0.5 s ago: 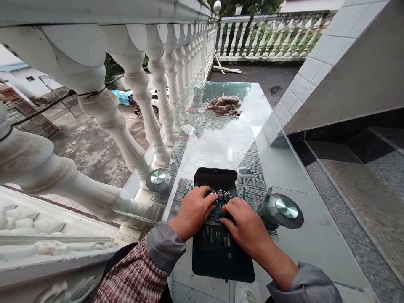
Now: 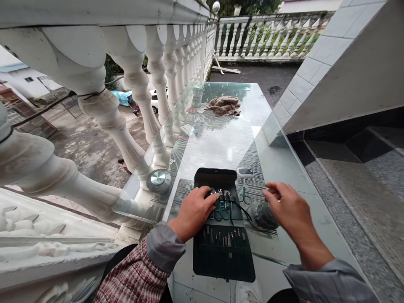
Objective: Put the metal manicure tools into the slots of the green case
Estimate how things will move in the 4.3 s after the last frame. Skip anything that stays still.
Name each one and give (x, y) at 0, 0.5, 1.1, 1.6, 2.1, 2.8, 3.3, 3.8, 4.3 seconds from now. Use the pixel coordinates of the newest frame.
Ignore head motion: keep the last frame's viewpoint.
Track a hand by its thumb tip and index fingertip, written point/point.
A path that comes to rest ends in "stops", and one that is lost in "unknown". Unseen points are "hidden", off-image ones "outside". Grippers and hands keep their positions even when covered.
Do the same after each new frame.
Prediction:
green-handled scissors with silver blades: (244, 194) (244, 194) (247, 200) (250, 204) (216, 206) (206, 213) (199, 217) (198, 214) (196, 206)
left hand: (212, 205)/(218, 196) (212, 205)/(218, 197) (202, 197)/(210, 191) (198, 194)/(206, 188) (213, 202)/(212, 203) (200, 199)/(194, 208) (192, 197)/(195, 197) (192, 201)/(196, 196) (193, 201)/(196, 194)
right hand: (264, 191)/(263, 189) (256, 192)/(256, 190) (245, 189)/(246, 194) (248, 192)/(252, 198) (219, 203)/(223, 210) (209, 228)/(199, 226) (208, 229)/(202, 235) (205, 225)/(199, 229) (201, 214)/(199, 218)

